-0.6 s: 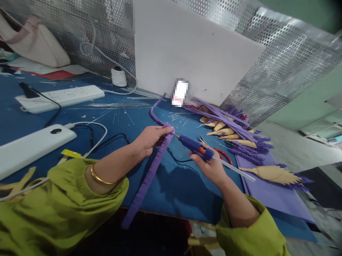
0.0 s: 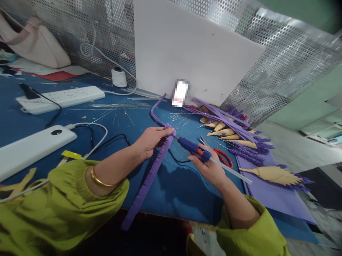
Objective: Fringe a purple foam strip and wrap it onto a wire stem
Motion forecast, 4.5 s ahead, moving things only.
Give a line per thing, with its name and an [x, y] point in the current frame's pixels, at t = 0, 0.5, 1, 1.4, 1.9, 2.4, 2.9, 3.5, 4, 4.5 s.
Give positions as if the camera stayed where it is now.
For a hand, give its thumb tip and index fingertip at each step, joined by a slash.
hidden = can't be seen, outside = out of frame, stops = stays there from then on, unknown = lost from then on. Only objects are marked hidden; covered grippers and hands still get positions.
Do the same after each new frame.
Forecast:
fringed purple foam strip: [151, 174] [151, 174] [150, 174] [151, 174] [150, 175] [150, 175] [150, 175] [149, 174] [149, 180] [153, 187]
thin wire stem: hidden hidden hidden hidden [186, 164] hidden hidden [189, 154] [199, 169] [203, 189]
blue hot glue gun: [193, 148] [192, 148] [192, 148] [192, 149] [191, 151] [190, 152] [189, 154] [213, 134] [191, 141] [190, 141]
left hand: [177, 130]/[175, 133] [177, 130]/[175, 133] [177, 130]/[175, 134] [177, 130]/[175, 133] [177, 130]/[176, 132] [178, 130]/[175, 132] [177, 130]/[175, 133] [174, 129]/[172, 132] [180, 135]/[178, 138] [190, 150]/[188, 156]
right hand: [188, 156]/[194, 158] [186, 156]/[195, 159] [186, 156]/[196, 160] [186, 157]/[197, 160] [186, 159]/[197, 162] [185, 161]/[195, 163] [183, 163]/[193, 163] [211, 135]/[205, 139] [194, 144]/[196, 146] [186, 153]/[181, 148]

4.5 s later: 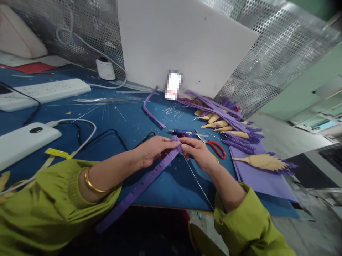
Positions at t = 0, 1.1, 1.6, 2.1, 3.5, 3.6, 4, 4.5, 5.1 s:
fringed purple foam strip: [147, 181] [141, 171] [142, 166] [137, 168] [137, 168] [138, 168] [139, 169] stops
thin wire stem: [197, 179] [186, 171] [190, 169] [187, 171] [189, 175] [190, 172] [197, 171] [193, 173] hidden
left hand: [184, 143]/[181, 149] [173, 125]/[173, 134] [172, 132]/[174, 136] [171, 135]/[171, 139] [172, 137]/[170, 139] [173, 138]/[171, 140] [172, 137]/[171, 140] [174, 136]/[171, 138] [172, 137]/[170, 137]
right hand: [180, 146]/[174, 142] [171, 126]/[169, 124] [174, 126]/[168, 121] [168, 129]/[172, 127] [172, 140]/[174, 137] [173, 139]/[174, 137] [175, 141]/[175, 137] [176, 140]/[175, 135] [178, 140]/[169, 134]

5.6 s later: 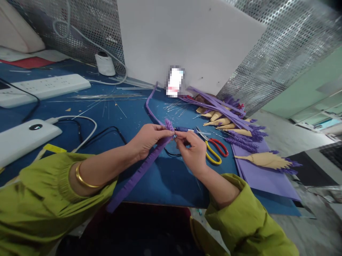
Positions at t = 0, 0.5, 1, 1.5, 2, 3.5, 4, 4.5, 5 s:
fringed purple foam strip: [143, 168] [146, 167] [148, 169] [147, 169] [147, 174] [147, 172] [149, 173] [147, 167] [150, 167]
thin wire stem: hidden hidden hidden [194, 171] [180, 170] [177, 172] [177, 169] [176, 174] [182, 171]
left hand: [177, 134]/[174, 135] [177, 134]/[174, 135] [179, 131]/[175, 134] [180, 131]/[176, 133] [183, 140]/[181, 144] [180, 148]/[178, 151] [181, 148]/[178, 150] [179, 136]/[173, 138] [178, 127]/[174, 134]
right hand: [179, 139]/[173, 134] [177, 138]/[176, 134] [178, 137]/[176, 134] [180, 135]/[177, 133] [180, 139]/[177, 132] [178, 142]/[181, 143] [176, 140]/[183, 142] [180, 131]/[183, 136] [173, 143]/[173, 146]

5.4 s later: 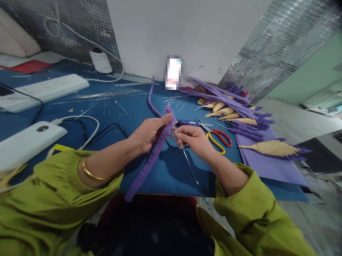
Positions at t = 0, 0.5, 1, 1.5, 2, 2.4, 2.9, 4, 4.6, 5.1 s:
fringed purple foam strip: [152, 158] [162, 159] [158, 160] [158, 158] [157, 155] stops
thin wire stem: [186, 157] [187, 152] [184, 152] [185, 153] [185, 149] [181, 149] [182, 149] [182, 151] stops
blue hot glue gun: [187, 123] [187, 123] [186, 125] [190, 118] [194, 124] [188, 128] [187, 129] [184, 133] [182, 135] [181, 137]
left hand: [176, 117]/[174, 124] [171, 109]/[172, 122] [174, 121]/[174, 124] [172, 117]/[171, 122] [168, 113]/[167, 120] stops
right hand: [174, 135]/[174, 138] [176, 130]/[174, 134] [190, 122]/[193, 127] [189, 122]/[194, 123] [188, 132]/[189, 134] [184, 138]/[186, 131] [183, 139]/[186, 130] [181, 142]/[182, 129] [180, 145]/[181, 132] [180, 147]/[180, 135]

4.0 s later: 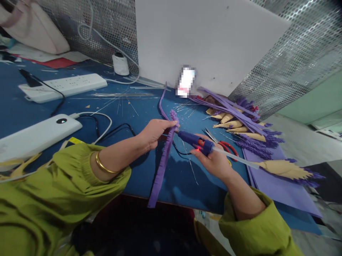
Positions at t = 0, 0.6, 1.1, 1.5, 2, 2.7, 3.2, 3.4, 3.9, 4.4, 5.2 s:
fringed purple foam strip: [164, 161] [163, 160] [163, 159] [162, 160] [162, 162] [163, 176] [166, 179] [169, 177] [168, 180] [164, 179] [161, 178]
thin wire stem: [189, 159] [188, 160] [188, 160] [189, 160] [188, 160] [190, 169] [193, 176] [196, 178] [201, 181] [198, 180] [195, 178]
blue hot glue gun: [196, 142] [194, 143] [192, 145] [199, 141] [200, 130] [196, 129] stops
left hand: [181, 122]/[179, 126] [180, 121]/[179, 125] [180, 121]/[178, 125] [179, 121]/[177, 125] [180, 122]/[179, 127] [193, 140]/[191, 146] [196, 147]/[193, 153] [196, 146]/[195, 154] [195, 154]/[193, 157] [194, 155]/[191, 159] [193, 154]/[189, 157]
right hand: [190, 150]/[191, 137] [189, 153]/[190, 139] [188, 155]/[189, 142] [195, 149]/[195, 141] [200, 134]/[199, 134] [195, 138]/[189, 132] [194, 144]/[189, 137] [199, 142]/[193, 136] [197, 145]/[192, 141] [191, 149]/[192, 145] [187, 145]/[192, 144]

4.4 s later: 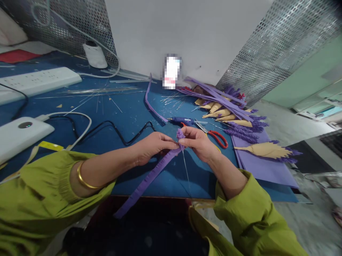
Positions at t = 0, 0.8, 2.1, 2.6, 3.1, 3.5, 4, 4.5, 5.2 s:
fringed purple foam strip: [152, 176] [149, 175] [152, 171] [149, 170] [149, 168] [147, 167] [145, 168] [146, 168] [149, 170]
thin wire stem: [186, 171] [184, 170] [187, 172] [187, 175] [185, 171] [182, 171] [185, 172] [191, 174] [194, 173]
left hand: [182, 147]/[180, 152] [181, 147]/[178, 150] [180, 148]/[181, 150] [180, 150]/[179, 153] [181, 147]/[177, 149] [178, 144]/[176, 146] [181, 148]/[180, 146] [180, 145]/[179, 146] [184, 148]/[185, 146]
right hand: [178, 142]/[180, 138] [174, 139]/[180, 137] [182, 140]/[180, 136] [180, 144]/[181, 141] [175, 143]/[180, 139] [173, 139]/[180, 135] [169, 138]/[180, 136] [172, 133]/[178, 137] [181, 142]/[178, 134]

